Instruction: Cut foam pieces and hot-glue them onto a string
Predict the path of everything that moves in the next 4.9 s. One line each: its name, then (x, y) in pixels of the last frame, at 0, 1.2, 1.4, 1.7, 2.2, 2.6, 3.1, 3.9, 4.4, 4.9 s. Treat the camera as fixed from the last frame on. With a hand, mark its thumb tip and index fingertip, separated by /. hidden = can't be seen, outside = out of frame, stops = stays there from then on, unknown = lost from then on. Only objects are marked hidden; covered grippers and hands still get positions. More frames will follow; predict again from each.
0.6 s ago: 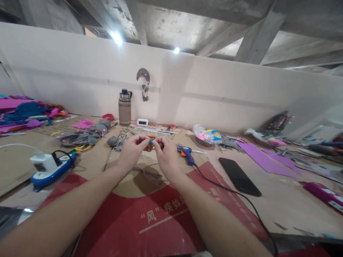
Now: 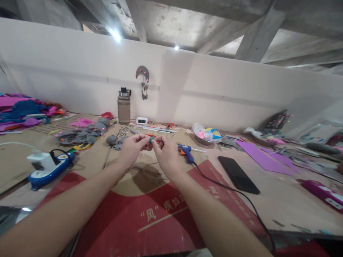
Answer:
small teal foam piece: (152, 140) (152, 142) (151, 142) (151, 144) stops
left hand: (151, 138)/(151, 141) (151, 139)/(152, 143) (151, 140)/(152, 143) (150, 140)/(150, 144) (151, 141)/(148, 146) (148, 137)/(150, 144) (150, 142)/(148, 146) (148, 141)/(147, 146) (149, 141)/(149, 146) (151, 143)/(150, 144)

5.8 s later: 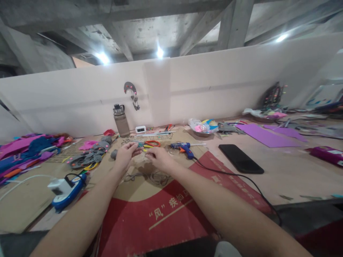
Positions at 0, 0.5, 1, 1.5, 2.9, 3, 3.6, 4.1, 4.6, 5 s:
blue hot glue gun: (184, 148) (179, 146) (175, 134) (154, 142) stops
right hand: (146, 157)/(146, 159) (182, 144)/(186, 144) (174, 142)/(173, 138) (154, 151)/(153, 144) stops

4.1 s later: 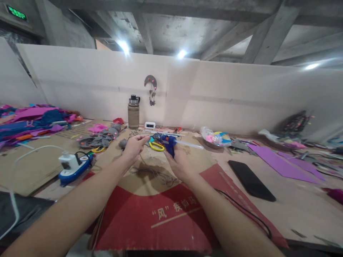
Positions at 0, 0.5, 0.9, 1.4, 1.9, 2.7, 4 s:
blue hot glue gun: (167, 141) (167, 141) (168, 141) (171, 140) (180, 145) (194, 152) (194, 152)

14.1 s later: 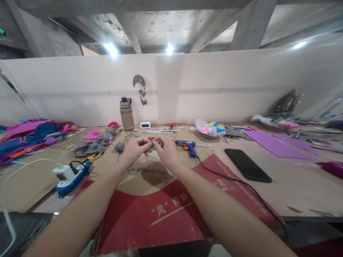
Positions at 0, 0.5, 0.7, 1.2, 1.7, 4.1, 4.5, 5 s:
blue hot glue gun: (189, 146) (189, 146) (189, 146) (189, 146) (189, 146) (181, 130) (160, 131) (156, 135)
small teal foam piece: (153, 145) (152, 144) (153, 144) (152, 146) (150, 143) (136, 134) (138, 135) (139, 136)
left hand: (153, 144)/(152, 146) (152, 142)/(151, 143) (153, 143)/(152, 141) (153, 143)/(151, 145) (150, 141)/(149, 143) (133, 132)/(133, 131) (134, 133)/(135, 134) (136, 134)/(136, 135)
right hand: (155, 142)/(153, 143) (156, 141)/(153, 141) (155, 141)/(153, 142) (155, 142)/(153, 141) (154, 142)/(153, 144) (182, 141)/(180, 137) (160, 144)/(161, 138) (158, 146)/(156, 137)

